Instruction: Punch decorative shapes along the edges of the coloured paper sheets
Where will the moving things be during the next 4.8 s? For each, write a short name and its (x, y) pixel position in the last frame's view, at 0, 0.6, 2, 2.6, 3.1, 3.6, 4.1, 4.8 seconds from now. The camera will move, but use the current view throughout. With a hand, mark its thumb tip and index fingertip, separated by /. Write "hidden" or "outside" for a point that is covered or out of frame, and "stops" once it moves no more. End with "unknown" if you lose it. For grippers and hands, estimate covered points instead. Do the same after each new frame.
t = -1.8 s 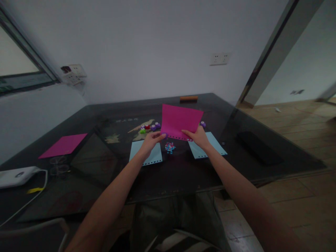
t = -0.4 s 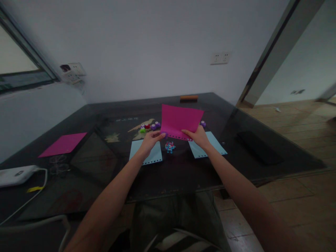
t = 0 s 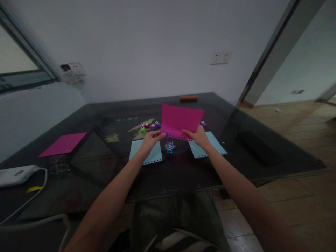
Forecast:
pink paper sheet with punched edge: (181, 122) (182, 120) (184, 124) (184, 123) (188, 120) (188, 120) (188, 120) (199, 112)
purple craft punch: (164, 134) (164, 134) (169, 140) (169, 142) (167, 143) (166, 143) (166, 141) (165, 136)
left hand: (166, 134)/(167, 133) (167, 134)/(168, 133) (172, 139)/(172, 137) (172, 145)/(172, 140) (165, 147)/(171, 138) (163, 147)/(172, 139) (164, 146)/(171, 139) (164, 133)/(167, 131)
right hand: (183, 130)/(182, 125) (183, 130)/(183, 124) (187, 128)/(188, 123) (188, 127)/(189, 123) (190, 125)/(192, 121) (190, 125)/(192, 120) (191, 124)/(193, 120) (201, 118)/(203, 115)

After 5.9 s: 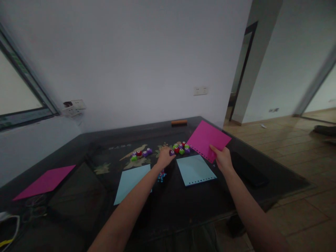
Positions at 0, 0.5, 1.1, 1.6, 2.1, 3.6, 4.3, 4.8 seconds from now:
pink paper sheet with punched edge: (208, 141) (209, 140) (206, 142) (188, 153) (187, 154) (195, 167) stops
right hand: (210, 145)/(213, 143) (211, 145)/(214, 143) (208, 146)/(211, 143) (193, 155)/(193, 152) (199, 151)/(199, 148) (203, 160)/(202, 156) (203, 160)/(202, 156) (207, 159)/(207, 156)

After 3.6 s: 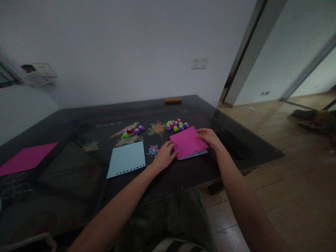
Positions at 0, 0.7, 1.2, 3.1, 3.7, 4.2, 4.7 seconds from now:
left hand: (178, 151)/(178, 145) (177, 154)/(177, 146) (175, 152)/(178, 146) (168, 144)/(174, 138) (116, 143)/(120, 142) unknown

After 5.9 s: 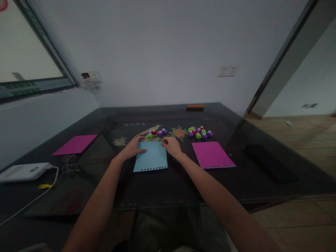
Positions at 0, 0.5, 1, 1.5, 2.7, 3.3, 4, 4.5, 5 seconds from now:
light blue paper sheet with punched edge: (151, 155) (152, 148) (153, 138) (152, 133) (153, 131) (151, 129) (133, 123) (128, 122) (128, 121)
left hand: (147, 150)/(145, 139) (146, 145)/(147, 146) (147, 142)/(147, 145) (147, 140)/(147, 142) (151, 145)/(146, 151) (148, 143)/(144, 149) (139, 136)/(138, 141) (136, 135)/(137, 139) (136, 134)/(137, 137)
right hand: (162, 144)/(161, 143) (165, 137)/(165, 137) (165, 135)/(165, 136) (164, 136)/(164, 138) (168, 133)/(168, 137) (169, 131)/(168, 135) (168, 132)/(166, 137) (158, 131)/(157, 132) (154, 132)/(154, 133)

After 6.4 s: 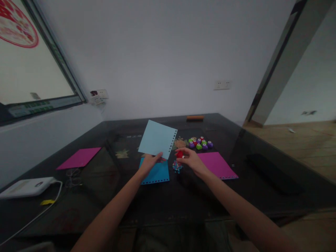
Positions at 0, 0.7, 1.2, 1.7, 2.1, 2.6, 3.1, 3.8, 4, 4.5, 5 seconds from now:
light blue paper sheet with punched edge: (158, 139) (163, 140) (165, 140) (165, 141) (165, 141) (168, 142) stops
left hand: (163, 153)/(163, 153) (169, 155)/(169, 155) (170, 156)/(170, 157) (170, 156)/(170, 157) (170, 157)/(170, 158) (172, 158)/(172, 156) (173, 159)/(171, 154) (171, 159)/(171, 156) stops
right hand: (176, 161)/(177, 152) (181, 159)/(181, 153) (181, 157)/(181, 155) (180, 158)/(180, 156) (180, 158)/(180, 156) (179, 160)/(180, 156) (178, 160)/(179, 157) stops

